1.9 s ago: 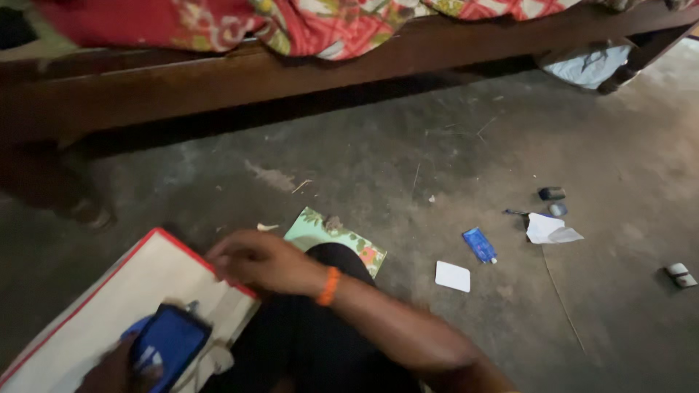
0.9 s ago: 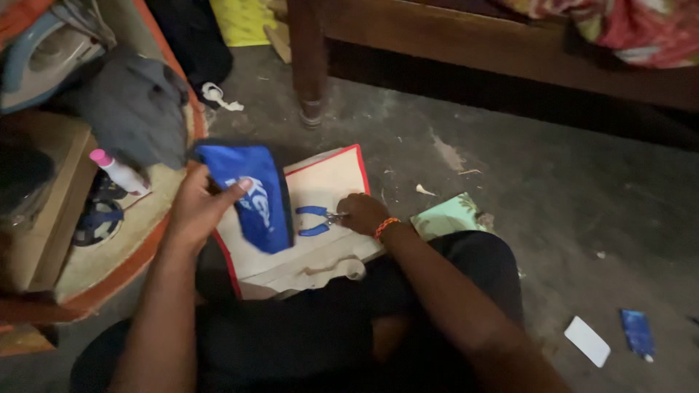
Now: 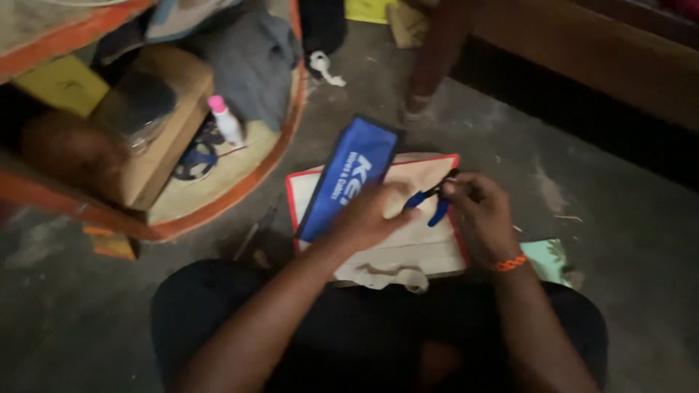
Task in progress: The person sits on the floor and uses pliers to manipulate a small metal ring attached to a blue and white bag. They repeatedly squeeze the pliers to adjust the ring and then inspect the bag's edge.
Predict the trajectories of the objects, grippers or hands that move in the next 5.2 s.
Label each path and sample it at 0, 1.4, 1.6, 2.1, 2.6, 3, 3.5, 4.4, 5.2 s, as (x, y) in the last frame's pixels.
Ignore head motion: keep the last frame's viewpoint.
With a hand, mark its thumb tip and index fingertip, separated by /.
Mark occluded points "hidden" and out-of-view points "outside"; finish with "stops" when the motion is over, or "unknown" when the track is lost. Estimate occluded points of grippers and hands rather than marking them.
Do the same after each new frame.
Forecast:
blue KEI tool pouch: (349, 178) (383, 151) stops
blue-handled pliers: (435, 196) (405, 213) (407, 212) (436, 203) (442, 196) (437, 194) (435, 196) (436, 197) (441, 194)
small black reel with blue tape and wire leads: (194, 162) (194, 162) (195, 161) (310, 162) (382, 204) (389, 203) (385, 206) stops
left hand: (413, 215)/(405, 185) (241, 155)/(244, 149) (254, 149)/(248, 150) (315, 141)/(318, 136) (406, 173)/(409, 162) (413, 182)/(416, 172) (409, 183)/(411, 177) stops
right hand: (448, 190)/(447, 185) (394, 227)/(385, 223) (396, 227)/(383, 224) (411, 215)/(406, 200) (420, 208)/(426, 182) (417, 205)/(422, 182) (417, 203)/(419, 193) (418, 199)/(419, 204) (420, 200)/(417, 203)

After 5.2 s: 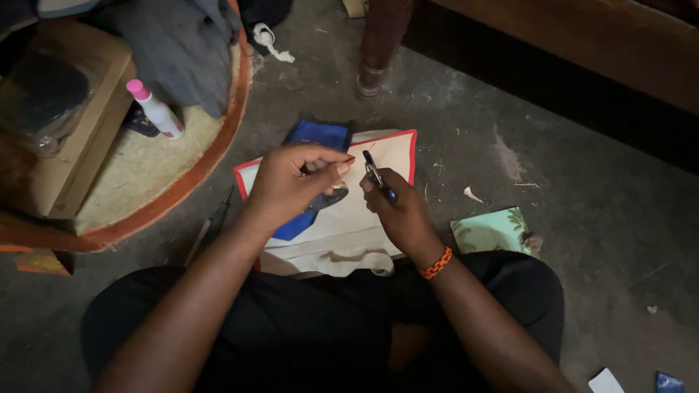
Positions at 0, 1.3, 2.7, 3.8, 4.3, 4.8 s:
blue-handled pliers: (377, 179) (366, 186) (368, 194) (368, 194) (367, 194) (374, 182)
small black reel with blue tape and wire leads: (330, 196) (192, 164) (262, 174) (316, 216) (326, 213) (351, 210)
left hand: (344, 170)/(349, 160) (200, 127)/(195, 117) (256, 125)/(246, 116) (318, 165)/(301, 159) (319, 174)/(310, 168) (307, 169)/(303, 162)
right hand: (365, 186)/(363, 189) (349, 204)/(353, 166) (352, 205)/(354, 175) (353, 207)/(356, 177) (353, 207)/(356, 178) (360, 197)/(365, 165)

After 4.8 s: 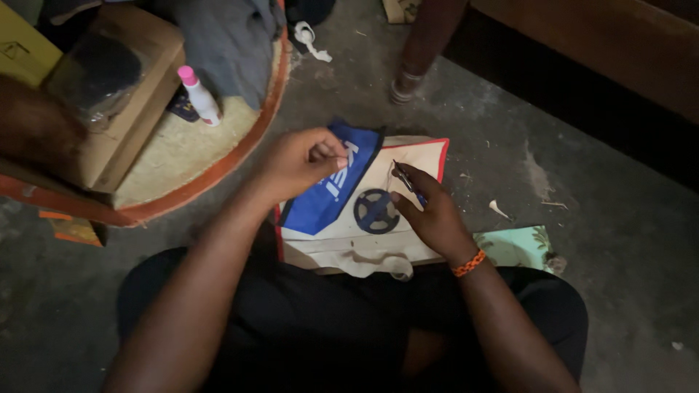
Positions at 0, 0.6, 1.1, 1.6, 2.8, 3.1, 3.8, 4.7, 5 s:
blue-handled pliers: (408, 183) (399, 187) (391, 192) (422, 180) (402, 183) stops
left hand: (345, 164)/(342, 157) (366, 157)/(375, 160) (378, 180)/(375, 176) (358, 149)/(364, 148) (377, 171)/(379, 164) (379, 175)/(380, 173) stops
right hand: (393, 197)/(401, 166) (399, 201)/(407, 162) (390, 210)/(396, 166) (402, 194)/(395, 184) (399, 194)/(411, 176) (401, 197)/(417, 173) (407, 196)/(421, 180) (402, 192)/(413, 169) (400, 195)/(411, 170)

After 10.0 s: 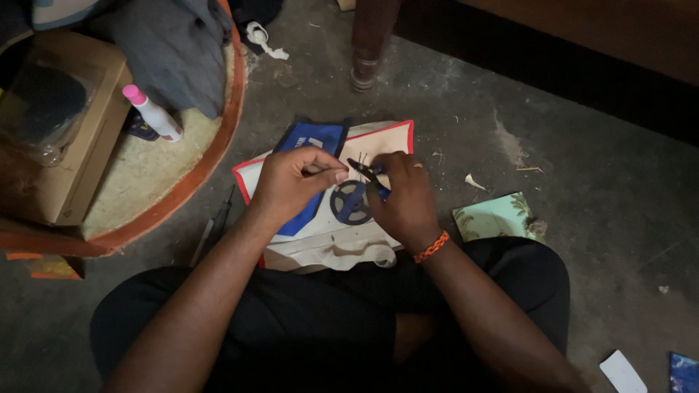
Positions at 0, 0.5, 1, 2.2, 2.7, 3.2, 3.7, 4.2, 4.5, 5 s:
blue-handled pliers: (368, 175) (362, 175) (362, 176) (375, 169) (455, 143) (419, 154) (407, 160) (385, 175) (395, 167) (449, 143)
left hand: (344, 175)/(342, 170) (344, 176)/(341, 170) (344, 177)/(341, 173) (332, 159)/(331, 164) (348, 168)/(339, 165) (352, 179)/(351, 176) (351, 182)/(346, 181) (349, 181)/(345, 174) (355, 183)/(346, 183) (351, 165)/(357, 163)
right hand: (369, 188)/(375, 160) (367, 189)/(371, 154) (367, 189)/(372, 159) (373, 176)/(379, 148) (438, 160)/(444, 140) (412, 156)/(418, 147) (393, 166)/(400, 164) (379, 181)/(388, 171) (387, 172)/(394, 165) (433, 154)/(438, 126)

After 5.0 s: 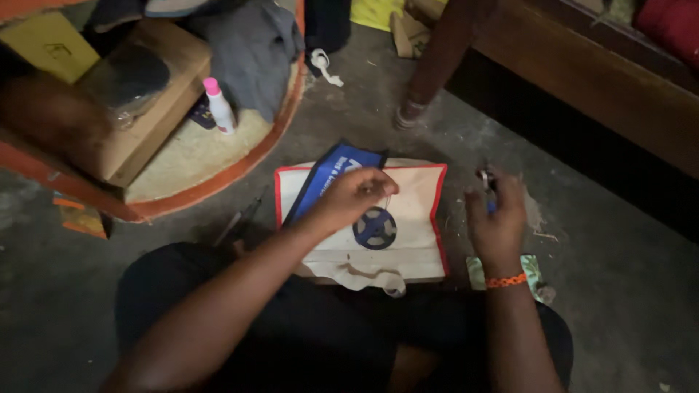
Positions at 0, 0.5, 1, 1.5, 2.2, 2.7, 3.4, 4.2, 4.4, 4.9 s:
blue-handled pliers: (488, 188) (444, 198) (410, 214) (417, 215) (446, 200) (438, 199) (431, 200) (425, 199) (425, 201) (417, 208)
small black reel with blue tape and wire leads: (375, 228) (375, 228) (377, 228) (383, 229) (195, 167) (191, 160) (189, 142) stops
left hand: (392, 188)/(396, 187) (376, 221)/(371, 210) (374, 250)/(362, 209) (386, 234)/(382, 219) (178, 154)/(189, 163) (175, 154)/(186, 158) (243, 179)/(228, 160) (237, 173)/(222, 153) (240, 176)/(222, 152) (242, 168)/(235, 153)
right hand: (471, 194)/(481, 170) (440, 207)/(452, 190) (404, 216)/(403, 222) (415, 212)/(405, 215) (447, 198)/(434, 197) (436, 199)/(423, 198) (429, 200)/(419, 200) (421, 200)/(412, 200) (422, 202)/(413, 201) (412, 209)/(406, 209)

